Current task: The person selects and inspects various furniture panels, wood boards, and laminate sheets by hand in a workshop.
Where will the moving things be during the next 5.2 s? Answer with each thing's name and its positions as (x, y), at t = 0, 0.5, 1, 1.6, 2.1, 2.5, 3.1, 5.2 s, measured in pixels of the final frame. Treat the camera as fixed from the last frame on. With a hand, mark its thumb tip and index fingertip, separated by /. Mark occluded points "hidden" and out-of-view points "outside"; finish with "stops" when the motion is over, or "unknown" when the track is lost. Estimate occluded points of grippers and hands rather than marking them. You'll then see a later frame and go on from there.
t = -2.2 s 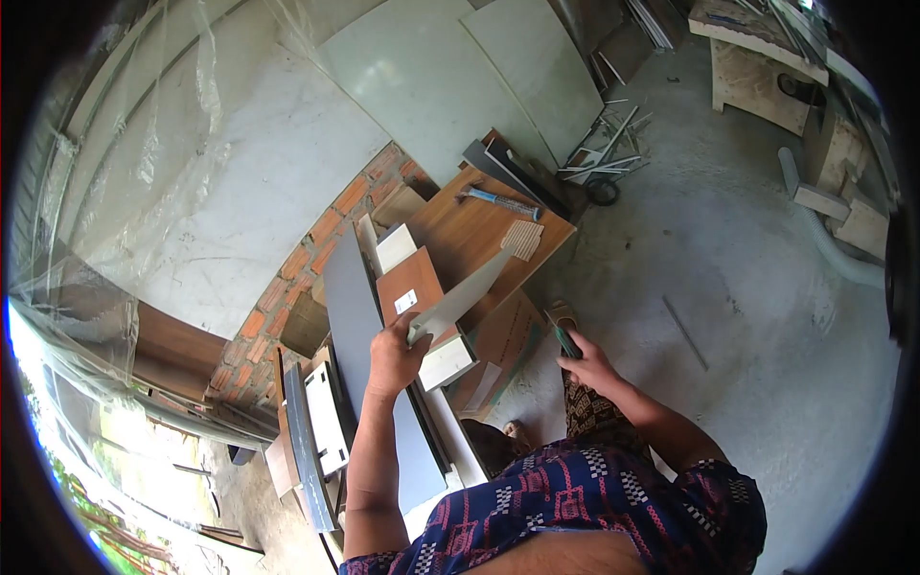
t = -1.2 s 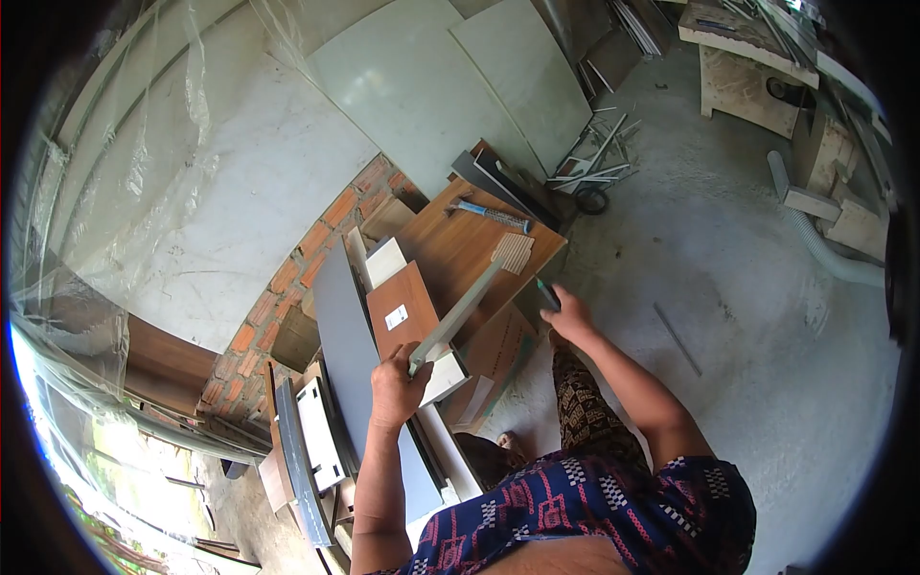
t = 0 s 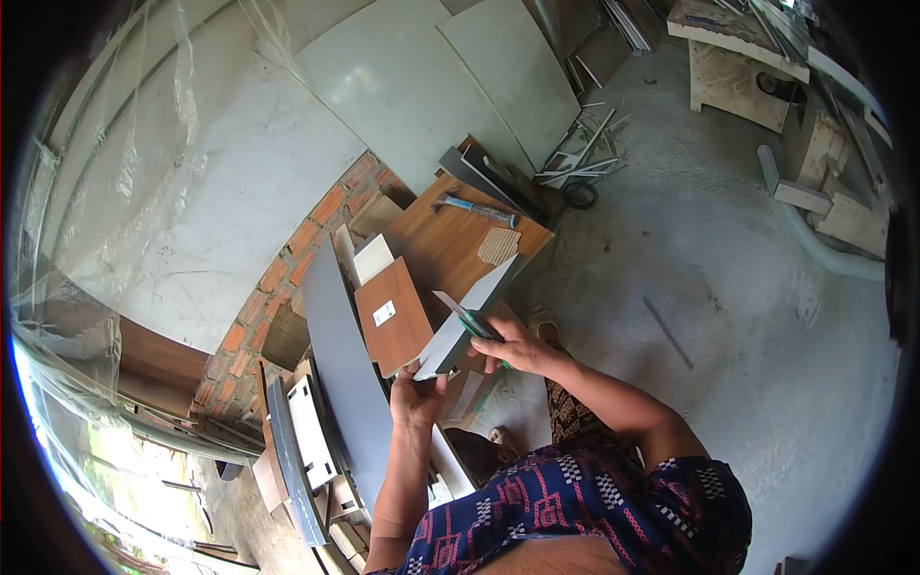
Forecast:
green utility knife: (474, 323) (443, 309) (441, 326) (467, 309) (546, 311) (561, 399) (562, 402) hidden
pale grey rectangular panel: (463, 319) (455, 316) (456, 312) (449, 312) (436, 317) (415, 330) (343, 394) (345, 426)
left hand: (412, 361)/(421, 354) (399, 386)/(430, 396) (444, 374)/(431, 358) (439, 368)/(428, 356) (427, 364)/(420, 357) (372, 372)/(377, 366) (336, 433)/(339, 429) (403, 460)/(379, 446)
right hand: (476, 342)/(466, 322) (446, 341)/(445, 325) (445, 356)/(437, 328) (491, 317)/(478, 289) (539, 324)/(539, 317) (557, 410)/(554, 405) (558, 411)/(559, 407) outside

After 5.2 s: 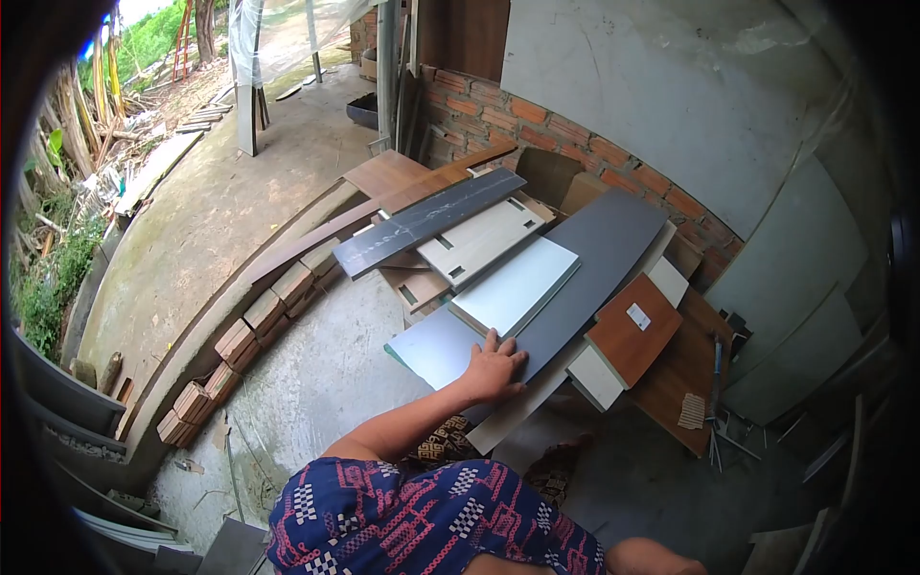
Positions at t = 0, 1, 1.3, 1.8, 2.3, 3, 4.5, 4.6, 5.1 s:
green utility knife: hidden hidden (639, 535) (667, 385) (634, 388) (595, 384) (638, 419) (641, 425) (643, 416)
dark marble-patterned plank: (430, 218) (430, 218) (429, 219) (431, 222) (431, 222) (437, 232) (596, 365) (597, 363) (604, 367)
left hand: (517, 386)/(523, 352) (450, 301)/(443, 288) (358, 266)/(343, 270) (351, 248)/(358, 250) (355, 249)/(364, 250) (371, 267)/(377, 260) (582, 370)/(585, 351) (580, 367)/(586, 350) (575, 371)/(578, 353)
right hand: outside outside outside (679, 387)/(668, 365) (635, 374)/(629, 357) (583, 383)/(578, 374) (625, 424)/(619, 409) (628, 432)/(626, 416) (618, 457)/(668, 409)

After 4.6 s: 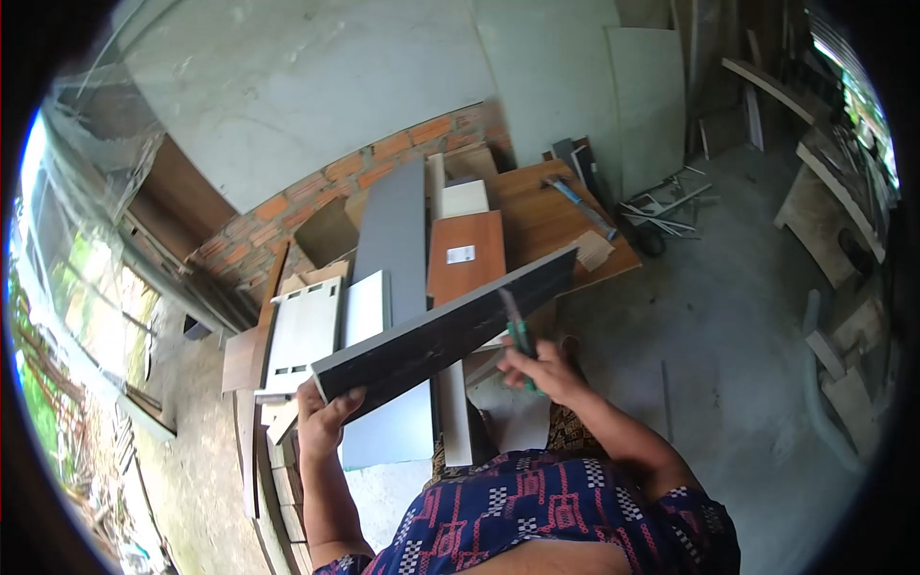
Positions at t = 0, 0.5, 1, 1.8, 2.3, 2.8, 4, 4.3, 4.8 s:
green utility knife: (520, 336) (426, 381) (471, 337) (606, 278) (562, 325) (509, 349) (426, 389) (448, 369) (544, 275)
dark marble-patterned plank: (446, 333) (443, 338) (451, 340) (464, 332) (450, 335) (450, 335) (447, 327) (449, 324) (451, 320)
left hand: (360, 394)/(360, 376) (357, 402)/(360, 381) (358, 402)/(359, 382) (359, 400)/(356, 384) (353, 396)/(323, 341) (344, 388)/(332, 345) (390, 406)/(377, 380) (389, 402)/(378, 383) (387, 398)/(378, 384)
right hand: (511, 356)/(505, 342) (460, 418)/(430, 361) (501, 378)/(481, 330) (598, 295)/(608, 268) (557, 342)/(548, 328) (511, 366)/(485, 341) (452, 416)/(436, 370) (466, 393)/(453, 349) (549, 295)/(552, 260)

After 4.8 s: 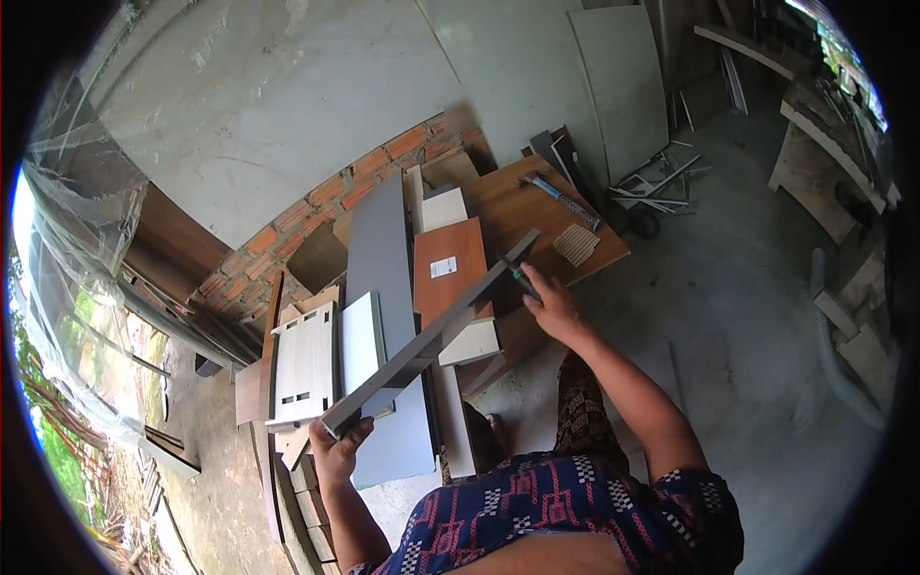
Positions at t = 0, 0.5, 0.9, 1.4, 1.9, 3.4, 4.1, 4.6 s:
green utility knife: (522, 280) (560, 277) (479, 335) (417, 328) (407, 354) hidden (535, 391) (537, 392)
dark marble-patterned plank: (431, 338) (437, 341) (425, 348) (404, 360) (394, 347) (391, 315) stops
left hand: (370, 422)/(362, 409) (377, 427)/(371, 414) (348, 421)/(359, 405) (382, 465)/(392, 452) (398, 426)/(407, 419) (310, 407)/(321, 410) (280, 413)/(256, 417) (272, 411)/(262, 420)
right hand: (530, 300)/(528, 264) (550, 283)/(549, 282) (479, 341)/(466, 347) (416, 335)/(409, 337) (404, 365)/(402, 365) unknown

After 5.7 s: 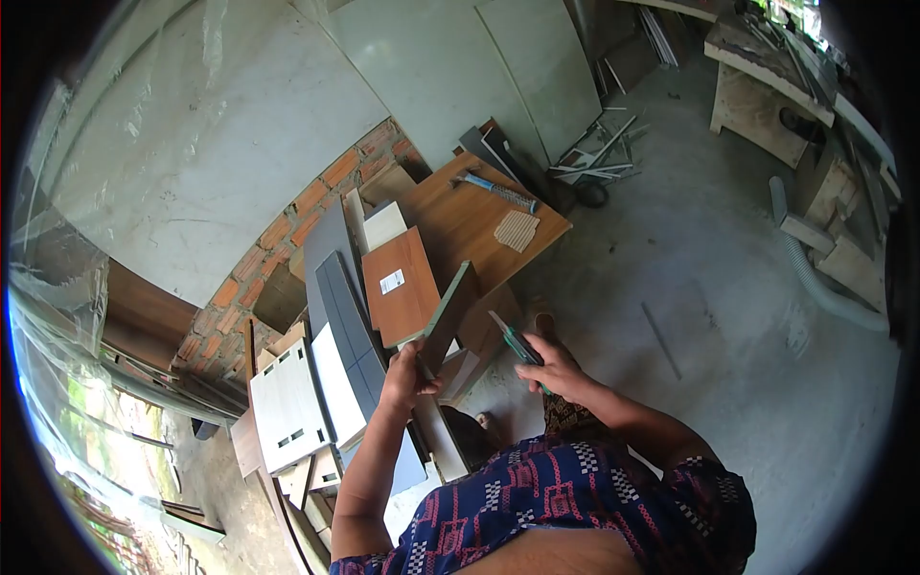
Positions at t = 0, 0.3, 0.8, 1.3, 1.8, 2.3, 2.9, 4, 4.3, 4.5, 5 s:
green utility knife: (519, 346) (491, 346) (477, 352) (495, 297) (518, 290) (485, 345) (546, 286) (564, 386) stops
short brown wood-grain board: (448, 318) (457, 310) (460, 302) (459, 304) (453, 309) (472, 300) (470, 309) (386, 318) stops
left hand: (413, 339)/(428, 345) (429, 333)/(438, 344) (447, 352)/(438, 335) (448, 357)/(438, 338) (438, 332)/(435, 327) (419, 328)/(438, 328) (426, 340)/(439, 341) (348, 382)/(340, 377) (300, 454)/(307, 454) (304, 456)/(316, 457) (297, 440)/(308, 440)
right hand: (516, 369)/(516, 341) (491, 369)/(487, 339) (502, 375)/(484, 338) (513, 317)/(497, 286) (519, 310)/(521, 282) (498, 363)/(491, 328) (539, 304)/(545, 293) (562, 394)/(564, 392) stops

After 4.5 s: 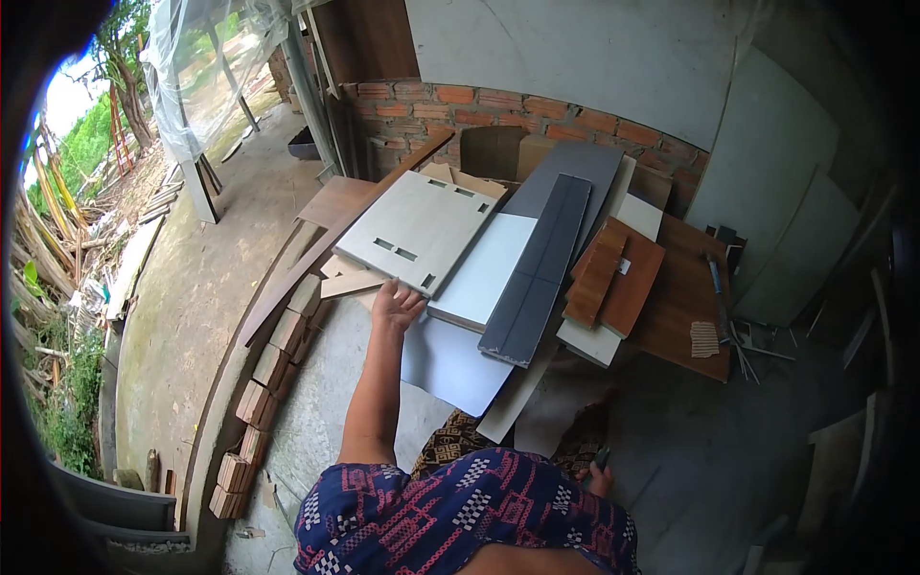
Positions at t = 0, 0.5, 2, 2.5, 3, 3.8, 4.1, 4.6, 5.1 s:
green utility knife: (601, 459) (600, 459) (611, 467) (613, 467) (615, 469) (755, 444) (721, 428) (734, 430) (701, 425)
beige panel with slots: (417, 231) (416, 231) (640, 260) (725, 292) (715, 321) (688, 334) (689, 336) (691, 335) (707, 339)
left hand: (395, 278)/(395, 286) (403, 259)/(408, 269) (637, 247)/(639, 245) (741, 302)/(744, 295) (727, 329)/(738, 320) (705, 344)/(721, 337) (705, 346)/(722, 340) (709, 344)/(726, 338) (724, 336)/(729, 319)
right hand: (594, 462)/(594, 464) (592, 463)/(591, 465) (604, 468)/(602, 470) (607, 470)/(605, 471) (611, 469)/(608, 471) (736, 451)/(765, 447) (707, 433)/(730, 431) (719, 434)/(741, 433) (688, 428)/(701, 428)

